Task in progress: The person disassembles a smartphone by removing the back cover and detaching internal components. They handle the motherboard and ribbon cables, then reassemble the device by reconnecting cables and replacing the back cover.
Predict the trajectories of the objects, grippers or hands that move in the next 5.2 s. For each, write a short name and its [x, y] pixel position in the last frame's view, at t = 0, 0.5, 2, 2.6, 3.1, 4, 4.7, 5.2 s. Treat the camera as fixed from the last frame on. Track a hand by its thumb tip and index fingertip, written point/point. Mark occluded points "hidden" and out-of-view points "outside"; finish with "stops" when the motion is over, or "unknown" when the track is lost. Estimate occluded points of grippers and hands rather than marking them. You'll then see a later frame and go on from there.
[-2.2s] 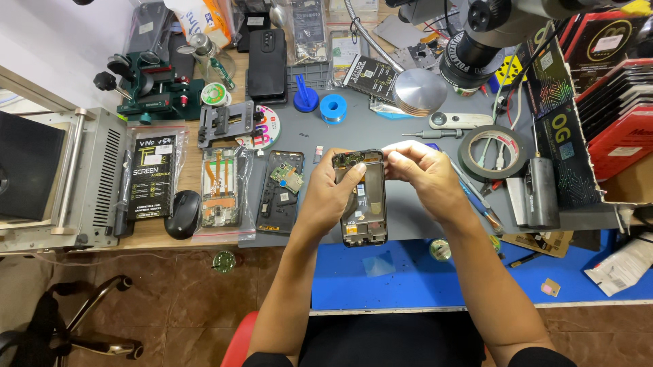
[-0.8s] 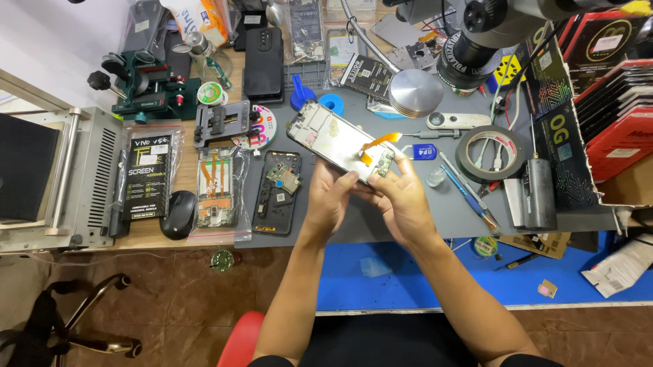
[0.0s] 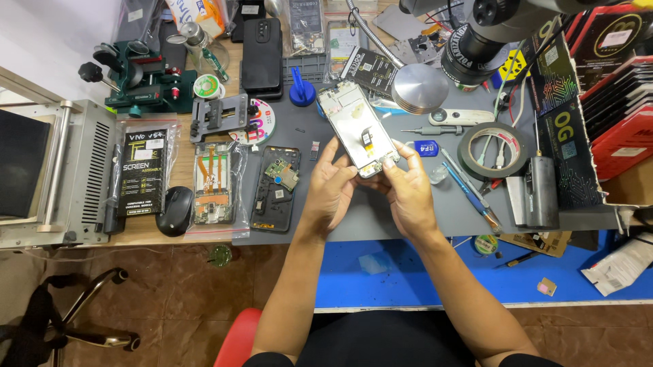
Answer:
open smartphone chassis with orange ribbon cable: [357, 127] [355, 127] [357, 125] [352, 126] [348, 127] [338, 128] [347, 127] [345, 132]
left hand: [357, 169]/[345, 132] [357, 172]/[343, 130] [359, 172]/[338, 130] [364, 168]/[333, 128] [360, 167]/[327, 132] [359, 164]/[336, 138] [359, 177]/[342, 133] [355, 170]/[344, 134]
right hand: [387, 162]/[391, 141] [382, 164]/[389, 143] [370, 162]/[380, 143] [371, 161]/[378, 136] [374, 161]/[376, 138] [359, 169]/[368, 131] [368, 171]/[375, 135] [366, 175]/[375, 140]

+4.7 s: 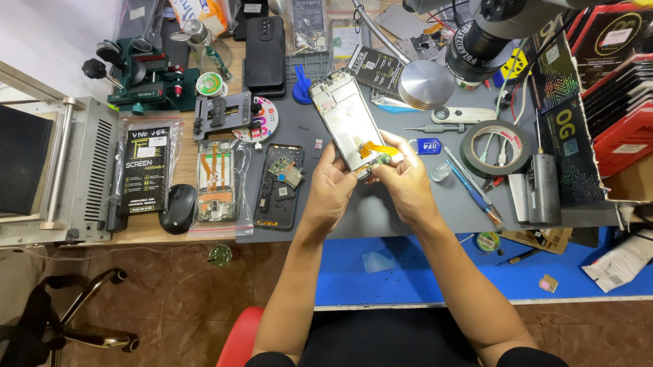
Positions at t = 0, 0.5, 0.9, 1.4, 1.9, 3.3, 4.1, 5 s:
open smartphone chassis with orange ribbon cable: [351, 124] [349, 129] [341, 158] [341, 171] [350, 168] [324, 200] [366, 201] [367, 200]
green phone motherboard: [287, 171] [287, 171] [287, 171] [287, 171] [287, 171] [349, 144] [374, 157] [368, 168]
left hand: [363, 174]/[346, 130] [359, 168]/[348, 131] [341, 166]/[342, 142] [341, 178]/[345, 155] [339, 171]/[352, 156] [295, 183]/[331, 167] [343, 181]/[380, 179] [341, 174]/[379, 171]
right hand: [372, 169]/[378, 133] [370, 173]/[378, 138] [377, 196]/[381, 164] [395, 183]/[387, 178] [380, 185]/[373, 180] [373, 144]/[370, 146] [401, 150]/[395, 157] [391, 158]/[387, 163]

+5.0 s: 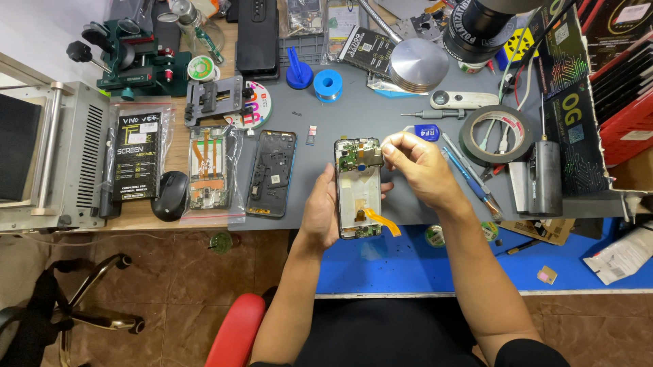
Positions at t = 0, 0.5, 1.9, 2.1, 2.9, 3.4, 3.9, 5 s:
left hand: [332, 161]/[372, 159] [351, 176]/[365, 159] [358, 189]/[356, 153] [360, 189]/[360, 153] [351, 199]/[355, 166] [353, 179]/[361, 155] [352, 170]/[364, 157] [346, 169]/[351, 153]
right hand: [385, 146]/[381, 151] [391, 144]/[386, 152] [366, 166]/[380, 152] [366, 166]/[379, 141] [368, 162]/[367, 150] [380, 156]/[384, 132] stops

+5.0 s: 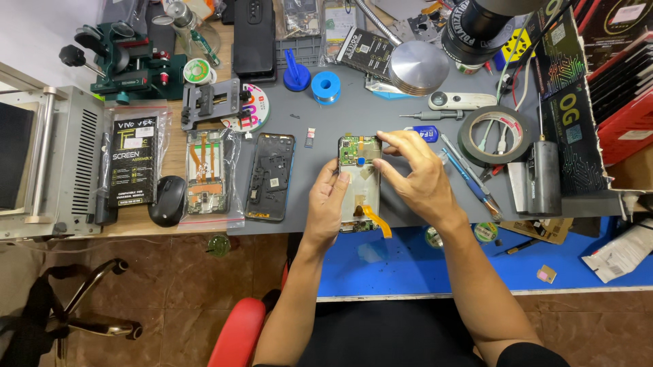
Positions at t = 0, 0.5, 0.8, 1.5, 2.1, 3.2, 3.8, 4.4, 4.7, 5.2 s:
green phone motherboard: [359, 151] [359, 151] [361, 153] [357, 151] [356, 151] [357, 145] [384, 141] [394, 147] [395, 147] [367, 174]
left hand: [345, 172]/[350, 155] [347, 173]/[353, 154] [345, 173]/[351, 154] [343, 171]/[348, 152] [344, 170]/[346, 150] [344, 173]/[333, 151] [347, 166]/[333, 150] [342, 162]/[339, 156] [340, 163]/[340, 159] [344, 173]/[346, 168]
right hand: [376, 161]/[378, 134] [377, 148]/[376, 137] [375, 144]/[380, 137] [370, 159]/[373, 135] [370, 160]/[370, 139] [376, 154]/[371, 146] [401, 152]/[411, 137] [412, 160]/[416, 140] [410, 160]/[416, 142] [384, 171]/[384, 169]

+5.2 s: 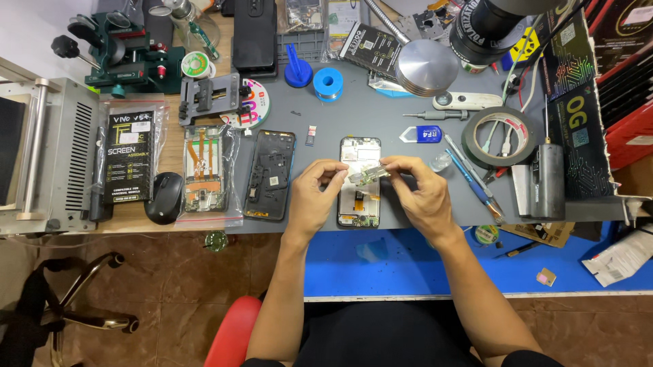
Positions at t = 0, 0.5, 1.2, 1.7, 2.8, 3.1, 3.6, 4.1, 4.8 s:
left hand: [345, 173]/[347, 167] [344, 181]/[346, 174] [345, 181]/[347, 176] [347, 182]/[348, 178] [345, 181]/[346, 175] [344, 181]/[346, 176] [346, 181]/[347, 176] [350, 184]/[349, 181] [350, 184]/[349, 182]

